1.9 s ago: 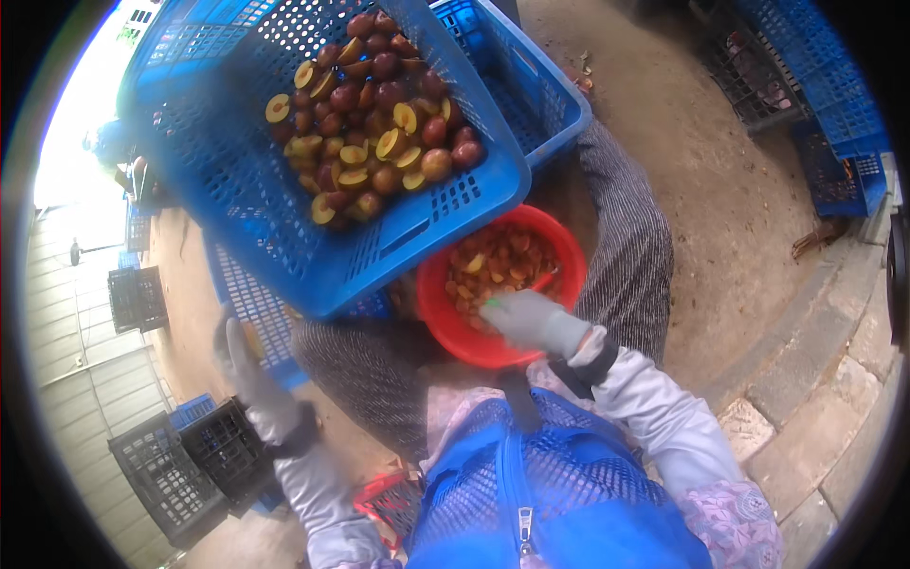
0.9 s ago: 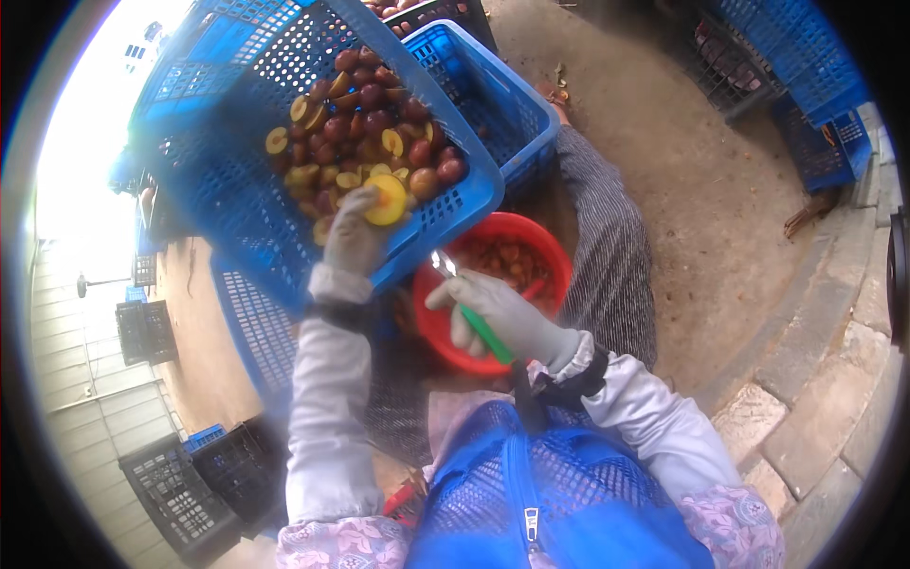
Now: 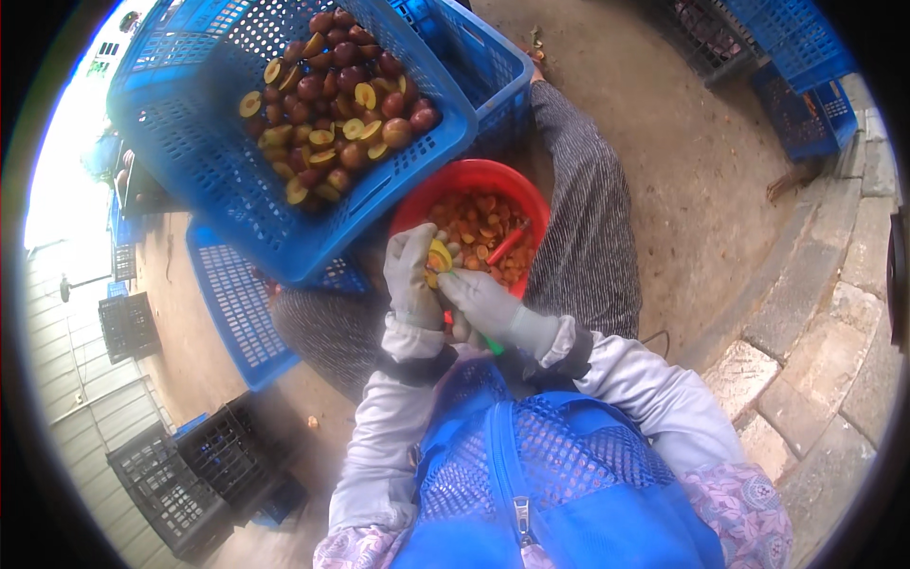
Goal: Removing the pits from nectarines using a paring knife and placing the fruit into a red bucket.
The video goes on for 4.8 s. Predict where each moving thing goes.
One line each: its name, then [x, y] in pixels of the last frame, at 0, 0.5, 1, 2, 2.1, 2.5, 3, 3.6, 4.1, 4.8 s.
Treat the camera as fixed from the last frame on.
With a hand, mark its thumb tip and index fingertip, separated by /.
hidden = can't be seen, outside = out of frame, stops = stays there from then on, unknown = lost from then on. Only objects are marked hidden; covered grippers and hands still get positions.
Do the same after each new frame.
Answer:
green-handled pitting knife: [472, 313] [477, 320] [450, 297] [455, 264] [464, 255] [443, 241] [456, 271] [467, 296] [475, 311] [472, 236]
nectarine half: [438, 257] [424, 256] [409, 254] hidden hidden hidden hidden hidden hidden hidden
nectarine half: hidden hidden hidden [373, 90] [357, 94] [404, 222] [421, 250] [434, 256] [430, 246] [424, 235]
left hand: [425, 228]/[432, 231] [440, 225]/[445, 229] [406, 233]/[425, 230] [388, 88]/[367, 92] [366, 94]/[356, 88] [380, 215]/[406, 193] [408, 236]/[431, 222] [416, 232]/[433, 237] [421, 227]/[432, 238] [416, 240]/[428, 220]
right hand: [448, 276]/[448, 299] [453, 274]/[453, 310] [434, 279]/[442, 315] [454, 264]/[465, 274] [454, 255]/[461, 272] [434, 246]/[434, 264] [446, 273]/[448, 282] [449, 279]/[449, 303] [445, 273]/[452, 311] [449, 242]/[456, 239]

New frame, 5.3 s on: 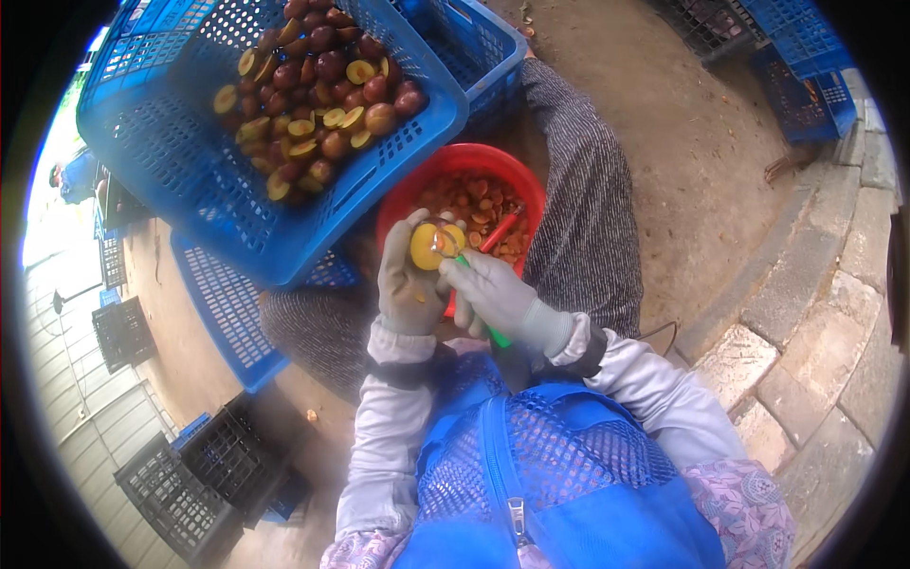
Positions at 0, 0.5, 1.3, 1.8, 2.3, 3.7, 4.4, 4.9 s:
green-handled pitting knife: [466, 270] [464, 271] [468, 296] [480, 312] [466, 267] [479, 335] [489, 344] [482, 327]
nectarine half: [431, 245] [433, 254] [435, 255] [417, 262] [399, 268] [422, 293] [439, 299] [434, 301]
left hand: [430, 241]/[432, 215] [412, 236]/[429, 210] [413, 225]/[433, 223] [419, 230]/[437, 231] [396, 245]/[411, 243] [423, 269]/[434, 254] [446, 269]/[453, 272] [430, 265]/[453, 266]
right hand: [451, 268]/[453, 286] [451, 270]/[449, 275] [444, 280]/[446, 304] [441, 284]/[457, 322] [419, 287]/[450, 306] [432, 320]/[457, 353] [447, 315]/[472, 351] [449, 312]/[481, 354]

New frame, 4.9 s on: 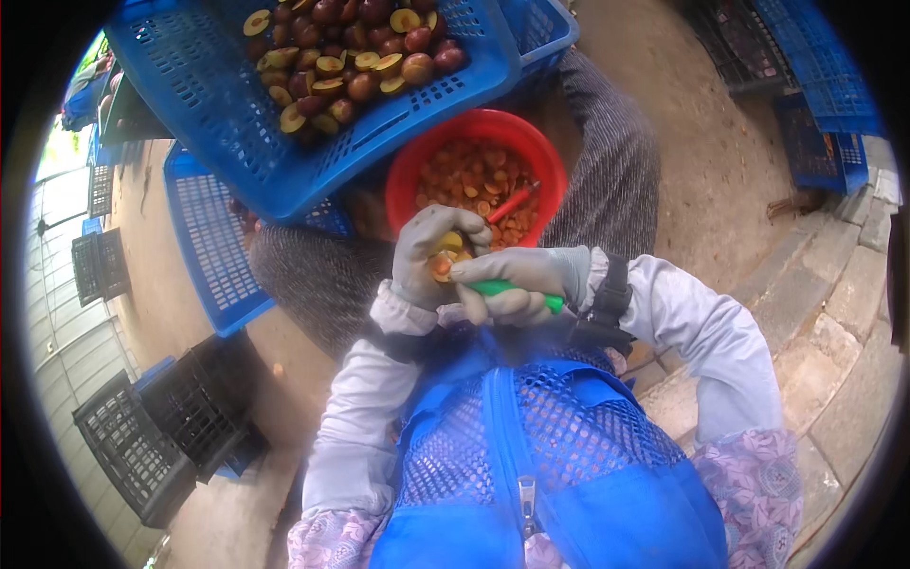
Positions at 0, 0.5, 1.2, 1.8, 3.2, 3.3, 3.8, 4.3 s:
green-handled pitting knife: [495, 289] [456, 221] [458, 230] [462, 160] [468, 247] [473, 272] [444, 277] [458, 215]
nectarine half: [388, 63] [388, 63] [388, 68] [376, 109] [444, 204] [445, 208] [347, 206] hidden
left hand: [450, 217]/[472, 223] [201, 231]/[191, 217] [400, 63]/[376, 68] [363, 95]/[387, 74] [426, 174]/[447, 175] [438, 179]/[458, 187] [323, 184]/[357, 176] [356, 67]/[334, 76]
right hand: [462, 269]/[491, 317] [454, 230]/[471, 229] [458, 233]/[470, 237] [460, 169]/[451, 189] [453, 230]/[452, 260] [455, 235]/[456, 272] [426, 242]/[432, 294] [456, 215]/[468, 231]

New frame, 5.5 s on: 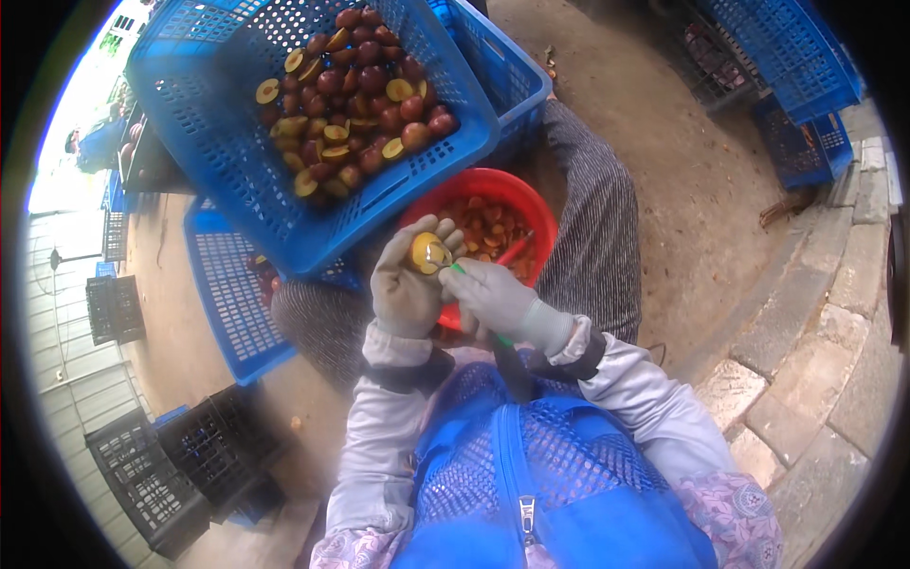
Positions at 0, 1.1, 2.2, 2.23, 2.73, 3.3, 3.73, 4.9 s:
green-handled pitting knife: [462, 275] [490, 306] [461, 280] [460, 277] [465, 222] [456, 288] [465, 296] [472, 311]
nectarine half: [428, 253] [438, 268] hidden hidden hidden hidden hidden hidden
nectarine half: hidden hidden hidden hidden [398, 192] [425, 266] [435, 273] [434, 273]
left hand: [406, 241]/[435, 226] [432, 237]/[456, 252] [395, 150]/[380, 134] [415, 146]/[398, 129] [374, 164]/[413, 153] [404, 249]/[430, 229] [418, 244]/[437, 244] [426, 245]/[452, 259]
right hand: [452, 276]/[455, 296] [460, 285]/[470, 325] [465, 280]/[479, 284] [463, 279]/[477, 284] [460, 225]/[465, 254] [445, 289]/[458, 310] [452, 296]/[457, 316] [450, 295]/[461, 326]

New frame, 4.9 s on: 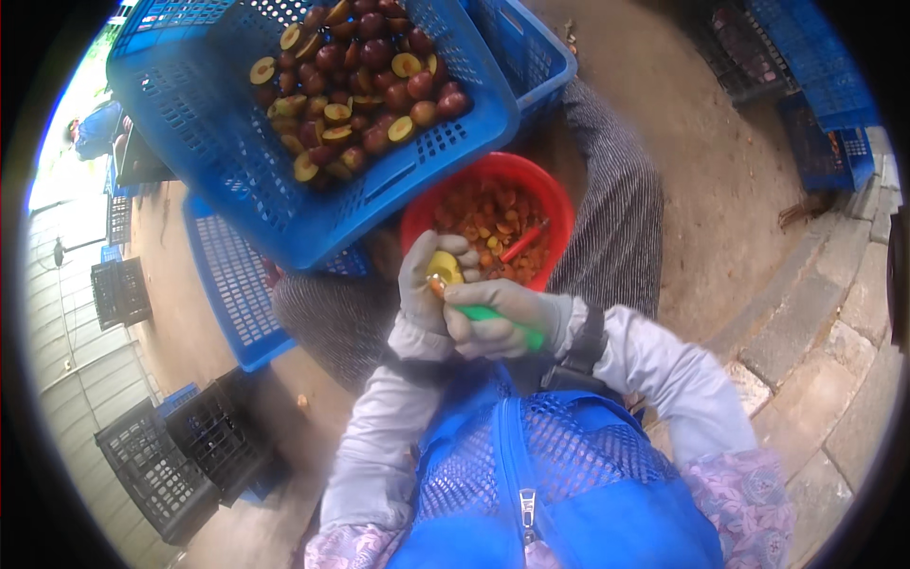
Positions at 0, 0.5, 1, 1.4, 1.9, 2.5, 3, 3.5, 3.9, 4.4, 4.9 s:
green-handled pitting knife: [483, 314] [473, 257] [478, 257] [492, 215] [464, 261] [472, 291] [477, 322] [486, 260] [471, 264] [461, 191] [468, 262]
nectarine half: [401, 129] [401, 129] [405, 137] [376, 129] [419, 242] [438, 253] [431, 267] [243, 293] hidden hidden hidden
nectarine half: hidden hidden hidden hidden hidden hidden hidden hidden hidden [383, 191] [436, 252]
left hand: [436, 240]/[464, 255] [279, 189]/[273, 164] [414, 148]/[401, 123] [391, 128]/[398, 108] [395, 217]/[427, 202] [423, 217]/[439, 225] [416, 233]/[440, 243] [230, 267]/[233, 250] [322, 141]/[299, 135] [383, 187]/[399, 155] [435, 241]/[433, 215]
right hand: [461, 295]/[472, 331] [476, 261]/[489, 260] [480, 261]/[492, 265] [484, 217]/[477, 239] [458, 268]/[462, 281] [455, 278]/[459, 306] [445, 292]/[453, 336] [482, 268]/[499, 273] [468, 269]/[481, 269] [459, 198]/[461, 217] [459, 266]/[463, 279]

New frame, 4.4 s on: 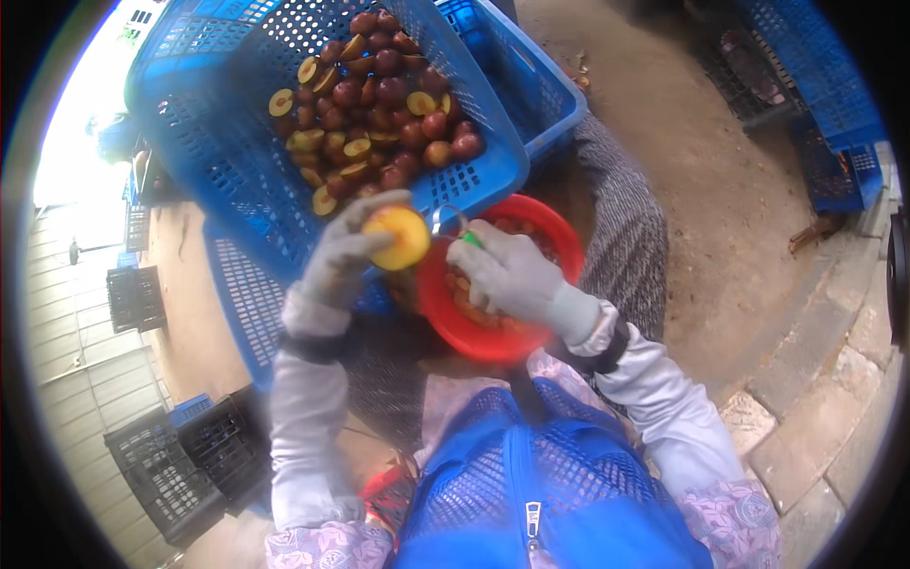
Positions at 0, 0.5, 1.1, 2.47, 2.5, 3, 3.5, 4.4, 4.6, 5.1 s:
green-handled pitting knife: [471, 240] [477, 306] [485, 323] [495, 349] [494, 348] [492, 346] [495, 310] [469, 276] [477, 297] [485, 320]
nectarine half: [395, 238] [447, 296] [466, 294] [462, 306] [463, 305] [456, 306] [270, 327] hidden hidden hidden
nectarine half: hidden hidden hidden hidden hidden hidden hidden [402, 242] [443, 280] [461, 300]
left hand: [395, 236]/[412, 201] [445, 286]/[444, 260] [453, 265]/[458, 266] [464, 283]/[476, 285] [464, 284]/[475, 283] [443, 281]/[473, 282] [261, 302]/[254, 286] [407, 273]/[413, 208] [421, 273]/[443, 236] [453, 287]/[463, 271]
right hand: [468, 248]/[470, 264] [468, 311]/[472, 321] [472, 318]/[475, 330] [468, 330]/[476, 364] [468, 330]/[474, 364] [470, 322]/[477, 356] [493, 315]/[515, 313] [465, 285]/[464, 298] [465, 304]/[466, 316] [475, 318]/[475, 329]

